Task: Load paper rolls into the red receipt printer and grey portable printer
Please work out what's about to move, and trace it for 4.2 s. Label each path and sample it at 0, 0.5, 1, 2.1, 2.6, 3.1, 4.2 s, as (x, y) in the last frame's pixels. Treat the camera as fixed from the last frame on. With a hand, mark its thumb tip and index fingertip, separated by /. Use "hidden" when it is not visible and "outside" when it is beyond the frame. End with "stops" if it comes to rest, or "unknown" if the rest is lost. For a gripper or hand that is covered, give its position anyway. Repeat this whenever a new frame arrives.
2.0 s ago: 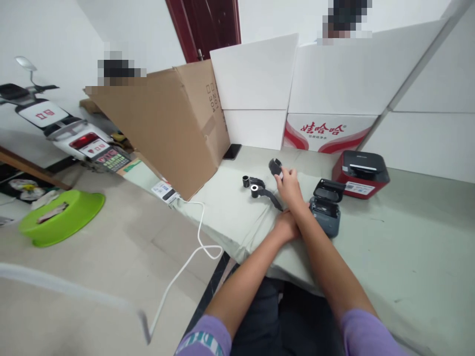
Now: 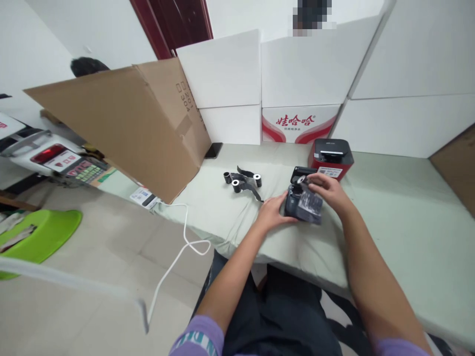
grey portable printer: (300, 200) (300, 201) (300, 201) (299, 203) (298, 197) (357, 197) (356, 203)
red receipt printer: (330, 159) (330, 159) (330, 159) (330, 159) (330, 159) (330, 159) (313, 166)
paper roll with printed black tail: (303, 182) (303, 189) (300, 193) hidden hidden hidden hidden
left hand: (297, 221)/(289, 191) (289, 216)/(289, 191) (290, 215)/(286, 190) (290, 217)/(292, 192) (291, 207)/(286, 187) (290, 209)/(286, 189) (295, 162)/(296, 155)
right hand: (308, 186)/(305, 180) (300, 191)/(301, 186) (315, 177)/(321, 179) (304, 193)/(303, 181) (288, 209)/(313, 196) (333, 206)/(364, 193) (339, 150)/(321, 156)

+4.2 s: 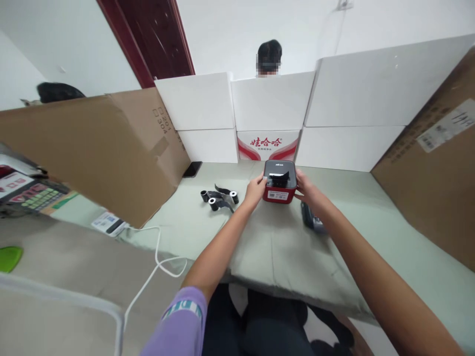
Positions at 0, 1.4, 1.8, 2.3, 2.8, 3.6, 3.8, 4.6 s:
red receipt printer: (280, 182) (266, 200) stops
white paper roll with black tail: hidden hidden hidden (231, 168) (226, 182) stops
black paper roll: (204, 196) (204, 196) (204, 196) (204, 196) (204, 196) (202, 195) (201, 194) (265, 191)
left hand: (265, 179)/(266, 172) (249, 191)/(251, 186) (264, 195)/(268, 194) (235, 175)/(238, 163) (228, 183)/(226, 177) (206, 200)/(200, 191) (205, 195)/(203, 191) (265, 191)/(271, 191)
right hand: (296, 169)/(285, 173) (284, 188)/(280, 187) stops

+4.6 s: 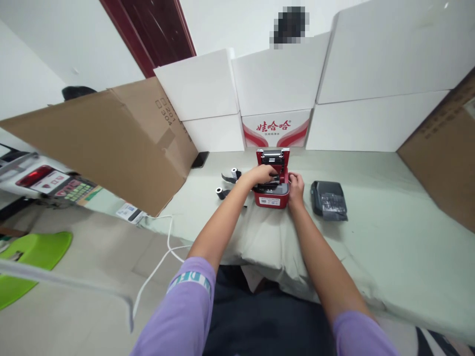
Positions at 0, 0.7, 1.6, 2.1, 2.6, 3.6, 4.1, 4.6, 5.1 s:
left hand: (273, 178)/(280, 177) (267, 186)/(277, 185) (267, 181)/(271, 176) (257, 178)/(264, 173) (257, 180)/(263, 175) (258, 180)/(260, 169) (259, 178)/(260, 168) (261, 179)/(262, 173) (260, 179)/(258, 172)
right hand: (292, 174)/(289, 174) (290, 172)/(291, 163) (288, 178)/(291, 164) (286, 180)/(285, 164) stops

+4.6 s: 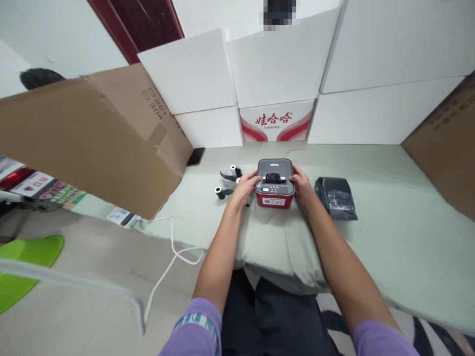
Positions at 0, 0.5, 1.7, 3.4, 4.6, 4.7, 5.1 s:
grey portable printer: (335, 197) (335, 197) (335, 197) (279, 202) stops
red receipt printer: (275, 183) (275, 184) (329, 157) stops
left hand: (262, 179)/(263, 171) (261, 178)/(259, 170) (325, 169)/(318, 151) (277, 219)/(269, 191) stops
right hand: (288, 179)/(284, 162) (288, 179)/(284, 162) (340, 139)/(337, 145) unknown

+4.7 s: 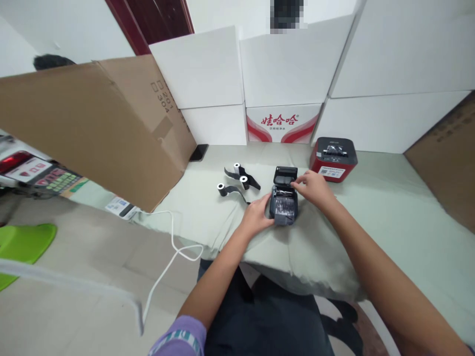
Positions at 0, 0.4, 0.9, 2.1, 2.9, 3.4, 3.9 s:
white paper roll with black tail: (244, 181) (244, 181) (244, 181) (232, 177) (278, 174) (286, 183) (286, 184)
paper roll with printed black tail: (285, 192) (283, 191) (283, 166) hidden (231, 182) stops
right hand: (292, 183)/(293, 185) (284, 193)/(286, 188) (280, 167)/(279, 153) (227, 177)/(230, 177) (276, 170)/(268, 164) (285, 188)/(282, 180) (286, 187)/(279, 181)

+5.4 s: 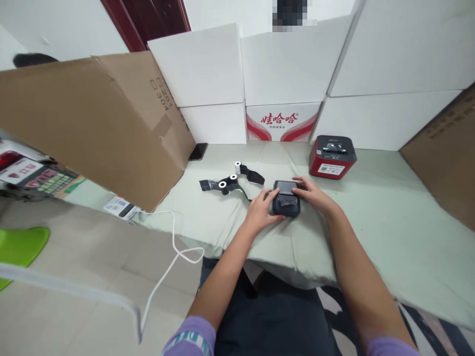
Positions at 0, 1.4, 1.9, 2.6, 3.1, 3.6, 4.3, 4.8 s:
grey portable printer: (286, 198) hidden (353, 194) stops
red receipt printer: (332, 157) (332, 157) (332, 157) (305, 167) (292, 192) stops
left hand: (285, 217)/(279, 189) (283, 215)/(275, 187) (315, 170)/(310, 160) (289, 168)/(289, 169) (272, 191)/(273, 187) (273, 192)/(270, 182) (281, 183)/(284, 178) (280, 186)/(289, 192)

